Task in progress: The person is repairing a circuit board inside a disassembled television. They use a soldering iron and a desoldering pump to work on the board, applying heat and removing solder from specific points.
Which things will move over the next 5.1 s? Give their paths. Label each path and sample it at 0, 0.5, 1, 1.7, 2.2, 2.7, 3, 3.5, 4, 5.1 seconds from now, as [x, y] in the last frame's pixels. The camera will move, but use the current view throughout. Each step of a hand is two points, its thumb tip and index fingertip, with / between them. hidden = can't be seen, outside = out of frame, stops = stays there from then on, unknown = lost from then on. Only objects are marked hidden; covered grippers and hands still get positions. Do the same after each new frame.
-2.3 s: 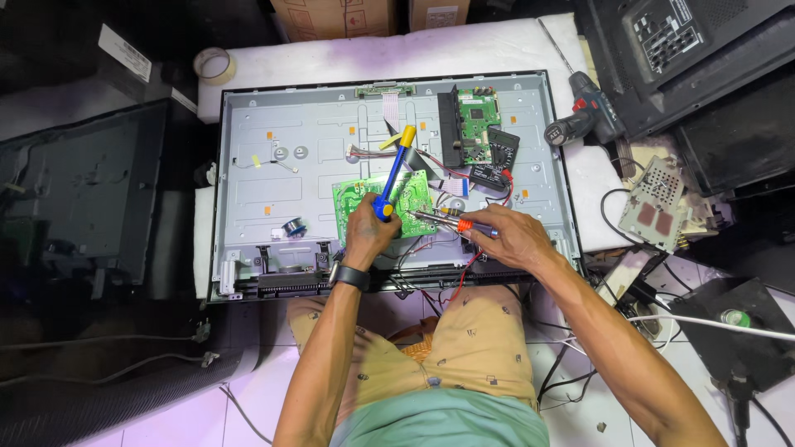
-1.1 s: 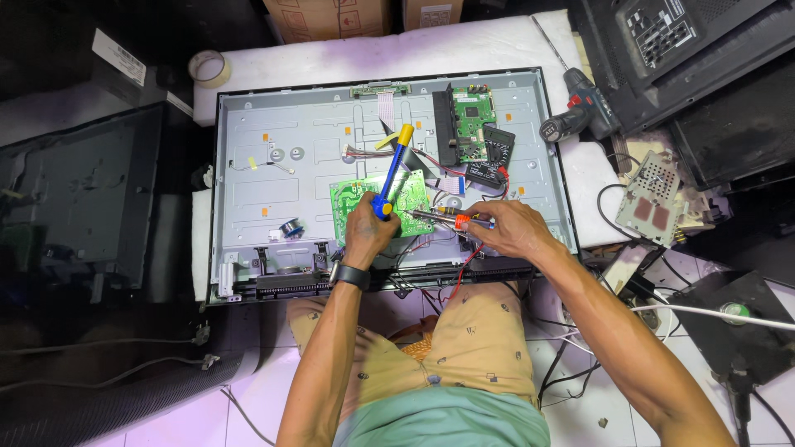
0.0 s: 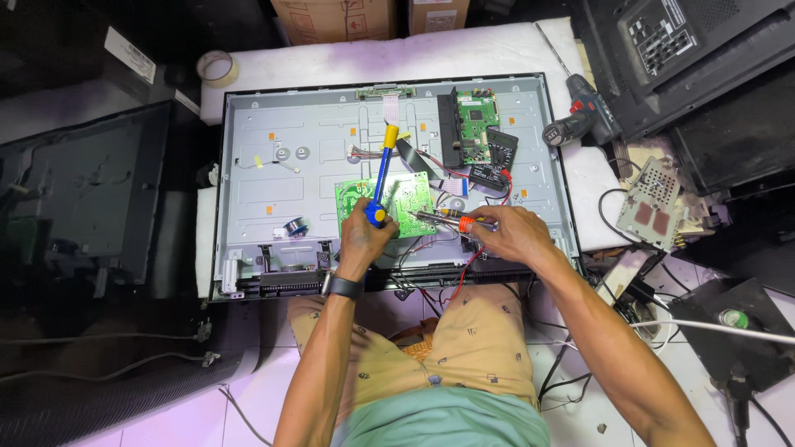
blue and yellow desoldering pump: [376, 209] [386, 206] [387, 202] [383, 210] [354, 254] [375, 283] [369, 286] [371, 286] [370, 293] [447, 348]
orange soldering iron: [467, 223] [468, 218] [468, 218] [468, 221] [464, 232] [468, 227] [467, 215] [469, 214] [470, 219] [448, 264]
left hand: [397, 225]/[384, 212] [400, 221]/[389, 209] [400, 218]/[390, 206] [403, 230]/[390, 215] [379, 249]/[368, 250] [392, 291]/[380, 279] [387, 288]/[376, 275] [391, 289]/[374, 275] [391, 293]/[376, 289] [463, 357]/[466, 309]
right hand: [471, 225]/[471, 220] [473, 221]/[469, 213] [474, 221]/[470, 213] [472, 223]/[470, 215] [466, 238]/[466, 229] [473, 229]/[468, 223] [472, 218]/[467, 210] [472, 219]/[469, 209] [475, 222]/[471, 213] [454, 272]/[448, 257]

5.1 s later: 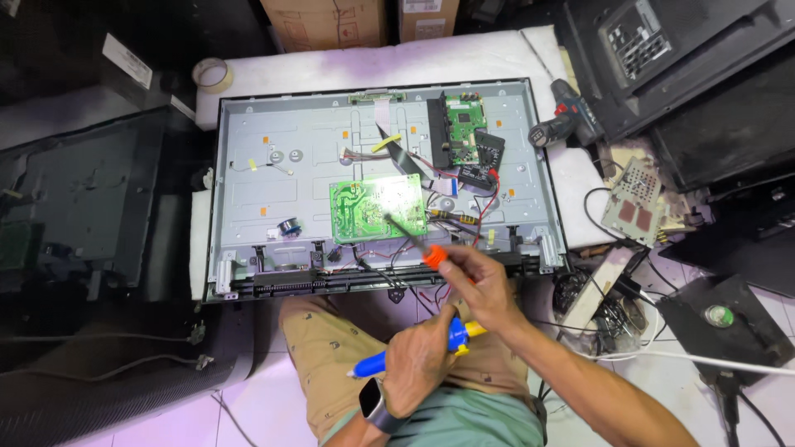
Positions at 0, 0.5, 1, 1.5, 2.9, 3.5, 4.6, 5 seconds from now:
blue and yellow desoldering pump: [437, 341] [400, 340] [330, 298] [342, 213] [359, 219] stops
orange soldering iron: [436, 258] [459, 229] [461, 223] [456, 225] [455, 220] [449, 234] stops
left hand: [453, 349]/[455, 303] [419, 344]/[402, 338] [352, 312]/[341, 287] [369, 214]/[344, 196] [387, 225]/[366, 201] stops
right hand: [442, 265]/[436, 251] [465, 236]/[462, 220] [464, 229]/[466, 216] [460, 231]/[460, 222] [461, 222]/[457, 216] [451, 241]/[452, 231] [453, 228]/[455, 220] [454, 234]/[455, 223]

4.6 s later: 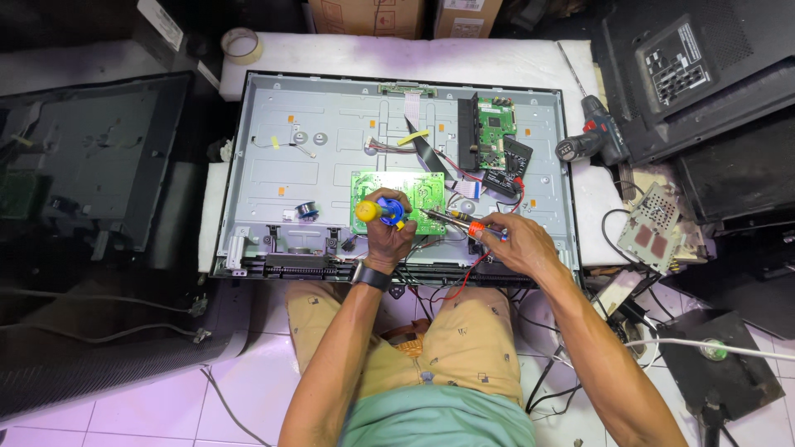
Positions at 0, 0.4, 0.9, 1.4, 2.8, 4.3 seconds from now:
orange soldering iron: [477, 230] [476, 233] [475, 235] [455, 256] [440, 264] [440, 263]
right hand: [480, 232]/[481, 224] [479, 238]/[480, 227] [477, 241]/[479, 232] [453, 262]/[460, 258] [441, 269]/[449, 265] [440, 269]/[448, 265]

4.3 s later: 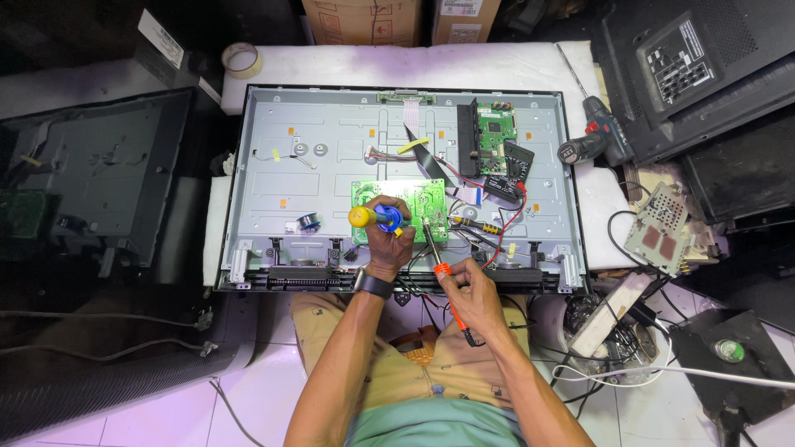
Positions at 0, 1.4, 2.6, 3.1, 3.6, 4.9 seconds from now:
orange soldering iron: [443, 272] [445, 271] [444, 268] [443, 271] [441, 269] [470, 252]
right hand: [444, 278]/[451, 273] [446, 277]/[454, 272] [448, 275]/[455, 272] [445, 277]/[452, 272] [441, 276]/[448, 272] [470, 259]/[475, 251]

